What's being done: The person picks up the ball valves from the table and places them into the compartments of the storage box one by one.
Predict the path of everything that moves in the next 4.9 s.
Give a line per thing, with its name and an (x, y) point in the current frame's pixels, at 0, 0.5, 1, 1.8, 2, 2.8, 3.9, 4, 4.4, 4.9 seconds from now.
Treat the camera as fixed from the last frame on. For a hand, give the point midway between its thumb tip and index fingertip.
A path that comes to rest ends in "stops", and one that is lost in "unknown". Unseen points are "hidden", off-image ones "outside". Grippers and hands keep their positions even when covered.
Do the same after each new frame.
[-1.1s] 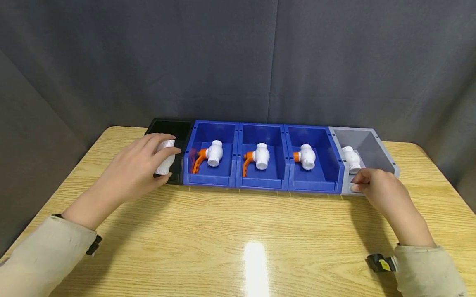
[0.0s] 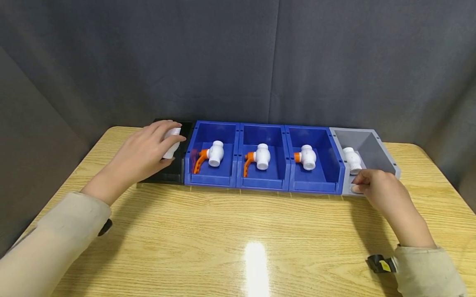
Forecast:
white ball valve with orange handle: (170, 143) (169, 139) (171, 139) (172, 146) (172, 147) (173, 152) stops
left hand: (183, 149) (182, 145) (183, 148) (184, 149) (184, 150) (184, 153) (188, 145) (188, 143) (186, 138) (185, 144)

